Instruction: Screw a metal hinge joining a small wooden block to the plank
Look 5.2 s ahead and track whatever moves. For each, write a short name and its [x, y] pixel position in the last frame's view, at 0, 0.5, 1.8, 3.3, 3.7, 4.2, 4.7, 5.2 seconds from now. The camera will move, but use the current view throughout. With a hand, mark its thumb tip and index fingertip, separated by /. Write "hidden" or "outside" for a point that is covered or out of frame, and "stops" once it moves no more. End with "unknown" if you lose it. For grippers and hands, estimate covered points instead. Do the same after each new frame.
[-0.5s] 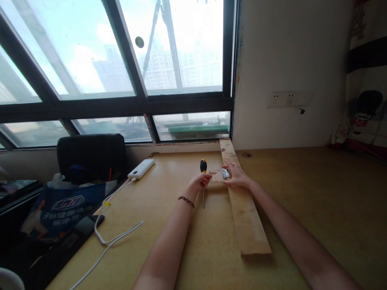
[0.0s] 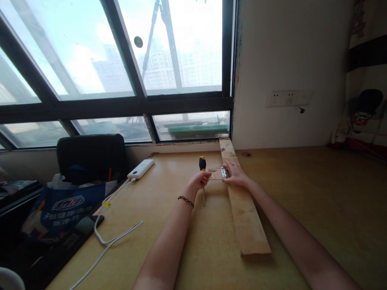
black and yellow screwdriver: [203, 176] [200, 174] [211, 149] [218, 148] stops
left hand: [211, 174]/[208, 174] [208, 168]/[205, 170] [216, 140]/[213, 146] [225, 147]/[216, 141] [226, 148]/[220, 144] [227, 145]/[219, 142] [224, 146]/[220, 143] [227, 147]/[222, 144]

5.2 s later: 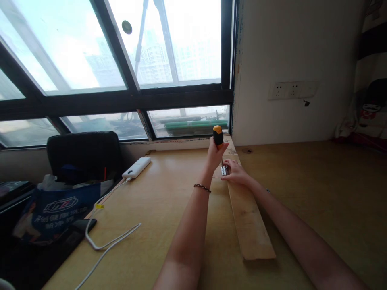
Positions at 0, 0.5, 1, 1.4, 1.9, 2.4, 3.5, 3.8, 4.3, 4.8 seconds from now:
black and yellow screwdriver: [220, 146] [222, 145] [219, 148] [220, 147] [210, 138] [200, 138] [207, 145] [206, 145] [214, 146] [216, 147]
left hand: [228, 144]/[222, 141] [225, 144]/[223, 137] [229, 145]/[222, 143] [225, 147]/[221, 139] [211, 135]/[208, 128] [199, 133]/[194, 131] [209, 138]/[204, 138] [208, 138]/[203, 138] [217, 141]/[213, 140] [224, 141]/[216, 140]
right hand: [222, 179]/[223, 163] [222, 180]/[223, 163] [222, 179]/[223, 163] [222, 179]/[223, 163] [222, 179]/[223, 164] [222, 180]/[222, 162] [228, 174]/[233, 153] stops

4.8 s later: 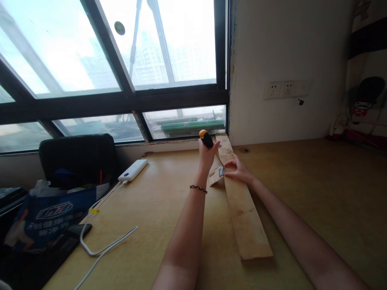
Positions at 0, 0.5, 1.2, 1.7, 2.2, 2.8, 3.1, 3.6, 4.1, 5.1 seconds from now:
black and yellow screwdriver: [212, 147] [217, 146] [216, 150] [219, 150] [222, 148] [226, 144] [203, 138] [198, 187] [197, 192] [198, 193]
left hand: [220, 142]/[211, 141] [222, 146]/[216, 137] [224, 144]/[218, 144] [227, 148]/[218, 137] unknown
right hand: [225, 175]/[231, 152] [225, 175]/[230, 153] [225, 175]/[230, 152] [225, 174]/[230, 153] [225, 175]/[230, 153] [225, 175]/[229, 153] [225, 175]/[229, 154] [251, 169]/[249, 163] [262, 184]/[258, 184] [216, 195]/[212, 188]

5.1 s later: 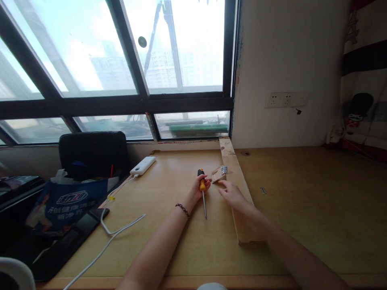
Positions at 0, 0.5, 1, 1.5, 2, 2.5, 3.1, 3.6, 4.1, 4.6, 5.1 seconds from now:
right hand: [219, 188]/[216, 182] [213, 183]/[213, 178] [216, 181]/[214, 176] [222, 182]/[221, 173] [224, 181]/[225, 172] [218, 182]/[224, 171] [218, 183]/[224, 173] [216, 183]/[221, 172] [220, 178]/[223, 172] [261, 184]/[264, 184] [263, 185]/[262, 185]

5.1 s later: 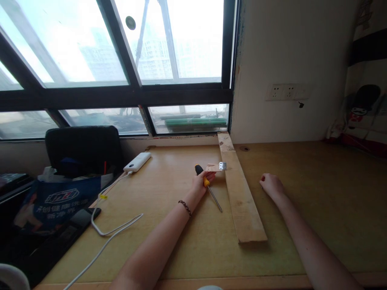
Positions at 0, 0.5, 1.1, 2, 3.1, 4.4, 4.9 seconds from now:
small metal screw: [262, 185] [261, 186] [236, 162] [226, 158] [221, 162] hidden hidden
small metal screw: [264, 186] [264, 186] [264, 186] [264, 186] [264, 186] [264, 186] [246, 166]
right hand: [263, 181]/[262, 182] [260, 181]/[262, 182] [239, 165]/[235, 164] [229, 161]/[224, 158] [223, 165]/[221, 163] [260, 178]/[264, 179] [248, 163]/[249, 163]

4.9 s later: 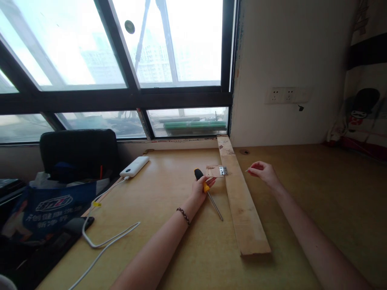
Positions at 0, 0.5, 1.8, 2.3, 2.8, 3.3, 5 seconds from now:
black and yellow screwdriver: [206, 188] [206, 188] [190, 166] [205, 148] [212, 152] [216, 152] [218, 151]
small metal screw: [247, 171] [226, 170] hidden hidden hidden hidden hidden
left hand: [209, 178]/[207, 175] [209, 177]/[206, 174] [187, 154]/[186, 161] [207, 135]/[202, 141] [219, 146]/[214, 146] [222, 147]/[219, 147] [219, 149]/[213, 141]
right hand: [249, 168]/[250, 168] [228, 170]/[228, 170] [222, 178]/[221, 164] stops

